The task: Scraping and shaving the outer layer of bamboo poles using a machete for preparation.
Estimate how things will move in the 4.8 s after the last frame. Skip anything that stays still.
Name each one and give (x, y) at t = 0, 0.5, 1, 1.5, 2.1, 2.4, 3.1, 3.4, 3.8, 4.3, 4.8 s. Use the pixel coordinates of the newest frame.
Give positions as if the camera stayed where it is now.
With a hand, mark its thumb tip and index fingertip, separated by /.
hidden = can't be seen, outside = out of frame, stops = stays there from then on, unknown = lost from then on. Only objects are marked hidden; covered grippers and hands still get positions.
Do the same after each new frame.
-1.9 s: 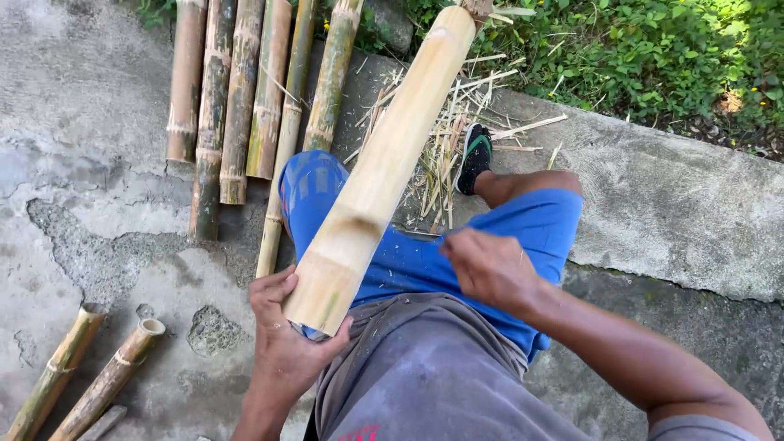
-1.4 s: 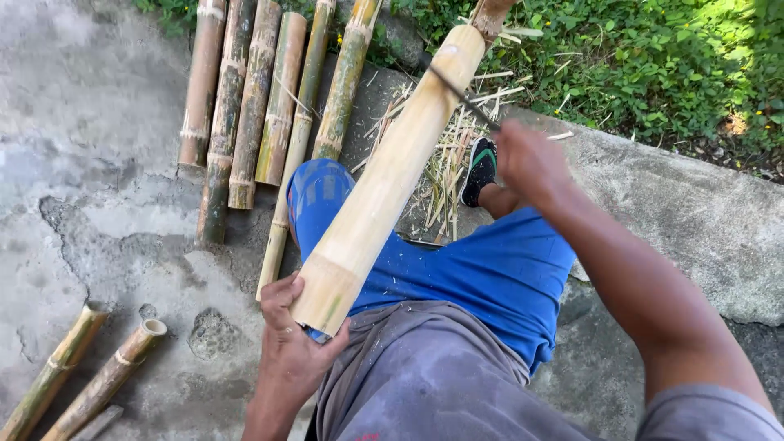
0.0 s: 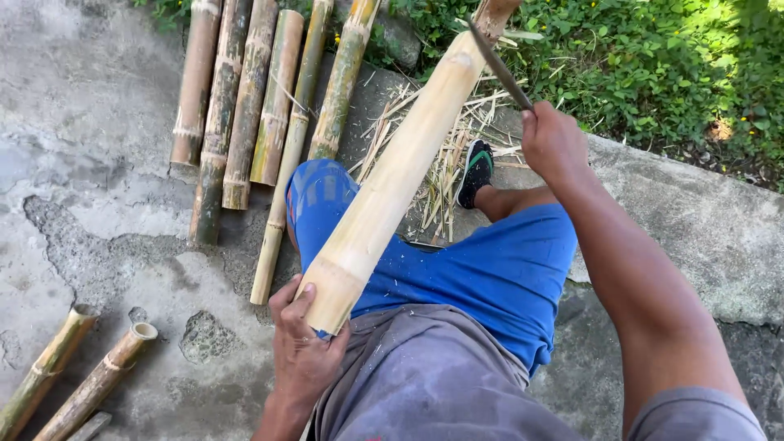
pale peeled bamboo tube: (390, 184) (395, 179) (391, 181) (396, 179) (393, 183) (394, 176) (400, 171) (398, 179) (395, 186) (386, 180) (384, 184)
machete: (510, 83) (409, 253) (405, 240) (451, 140) (469, 132) (384, 256) (403, 252) (496, 107) (389, 271) (430, 187) (516, 93)
left hand: (346, 317)/(309, 286) (342, 318)/(303, 298) (344, 325)/(313, 306) (339, 326)/(315, 305) (340, 328)/(312, 303) (339, 324)/(300, 300) (340, 324)/(294, 294) (340, 328)/(296, 297) (339, 331)/(290, 299) (327, 323)/(265, 294) (305, 321)/(262, 295)
right hand: (522, 116)/(529, 123) (461, 250)/(455, 245) (447, 261)/(453, 254) (493, 176)/(500, 171) (497, 168)/(501, 168) (435, 256)/(430, 249) (451, 262)/(449, 256) (506, 143)/(508, 151) (444, 266)/(441, 261) (463, 213)/(463, 212) (521, 131)/(523, 139)

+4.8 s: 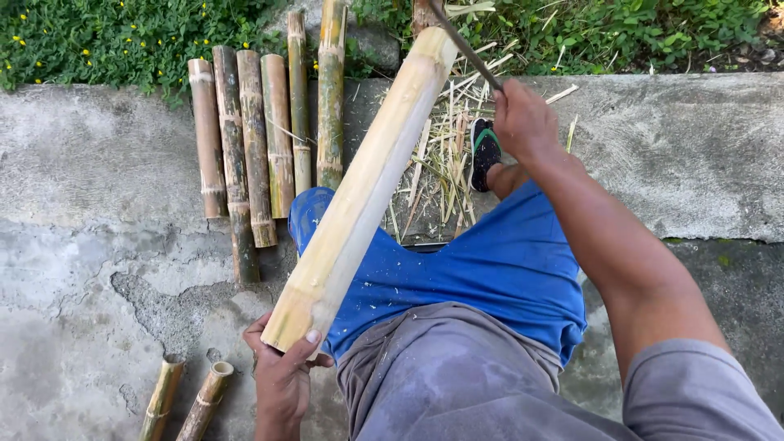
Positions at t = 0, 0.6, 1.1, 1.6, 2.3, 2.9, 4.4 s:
pale peeled bamboo tube: (363, 191) (369, 195) (389, 196) (430, 168) (485, 146) (420, 184) (393, 199)
machete: (475, 61) (460, 137) (434, 136) (451, 232) (502, 202) (563, 104) (451, 160)
left hand: (309, 335)/(274, 317) (292, 334)/(293, 322) (328, 342)/(354, 307) (359, 329)/(361, 263) (342, 323)/(323, 263) (391, 285)/(390, 223) (367, 284)/(378, 250)
right hand: (493, 98)/(499, 105) (451, 188)/(452, 187) (440, 133)/(407, 148) (485, 176)/(426, 170) (535, 132)/(501, 138) (566, 145)/(535, 155) (479, 201)/(483, 206)

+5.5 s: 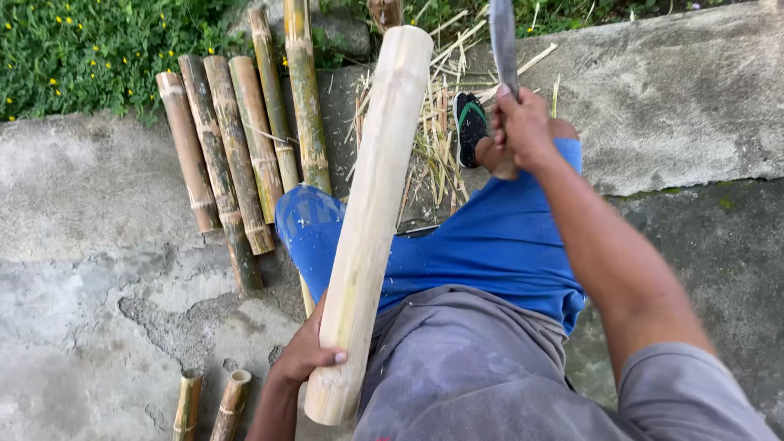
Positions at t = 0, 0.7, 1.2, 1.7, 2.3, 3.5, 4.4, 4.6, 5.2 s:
pale peeled bamboo tube: (369, 224) (368, 279) (361, 296) (359, 299) (356, 301) (356, 307) (351, 302) stops
machete: (505, 55) (444, 96) (403, 204) (398, 213) (419, 176) (404, 240) (412, 215) (412, 212) (425, 158)
left hand: (337, 354)/(345, 283) (374, 277)/(384, 240) (373, 285)/(369, 238) (386, 286)/(364, 242) (377, 291)/(355, 246) (379, 281)/(360, 244) (363, 281)/(362, 247) (356, 275)/(366, 255) (347, 278)/(373, 270)
right hand: (499, 91)/(494, 109) (448, 131)/(429, 147) (427, 205)/(439, 206) (437, 211)/(450, 211) (463, 188)/(481, 193) (443, 233)/(461, 231) (445, 226)/(460, 228) (448, 221)/(459, 224) (451, 182)/(469, 187)

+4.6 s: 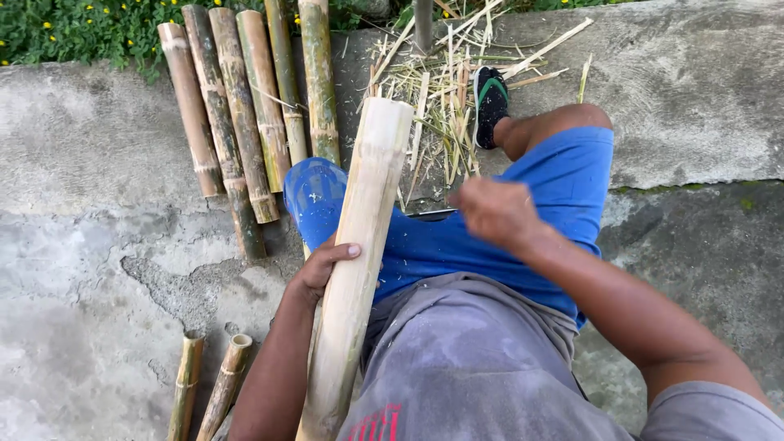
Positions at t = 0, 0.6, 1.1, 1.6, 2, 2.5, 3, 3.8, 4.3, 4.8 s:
pale peeled bamboo tube: (350, 272) (351, 276) (347, 267) (355, 277) (353, 270) (350, 262) (351, 261) (348, 257) (327, 233) (223, 182)
machete: (419, 186) (434, 128) (399, 222) (422, 105) (414, 152) (433, 124) (456, 123) (385, 237) (383, 219) (443, 104)
left hand: (358, 250)/(369, 229) (349, 254)/(376, 245) (344, 240)/(374, 242) (342, 244)/(368, 240) (340, 232)/(366, 233) (332, 213)/(380, 225) (317, 220)/(377, 229) (343, 252)/(373, 237) (292, 217)/(349, 194) (270, 170)/(265, 146)
right hand: (456, 197)/(468, 200) (461, 155)/(480, 160) (436, 224)/(452, 222) (458, 132)/(472, 133) (446, 168)/(460, 171) (466, 148)/(477, 154) (472, 161)/(481, 169) (435, 227)/(439, 222) (428, 213)/(438, 209) (464, 157)/(457, 176)

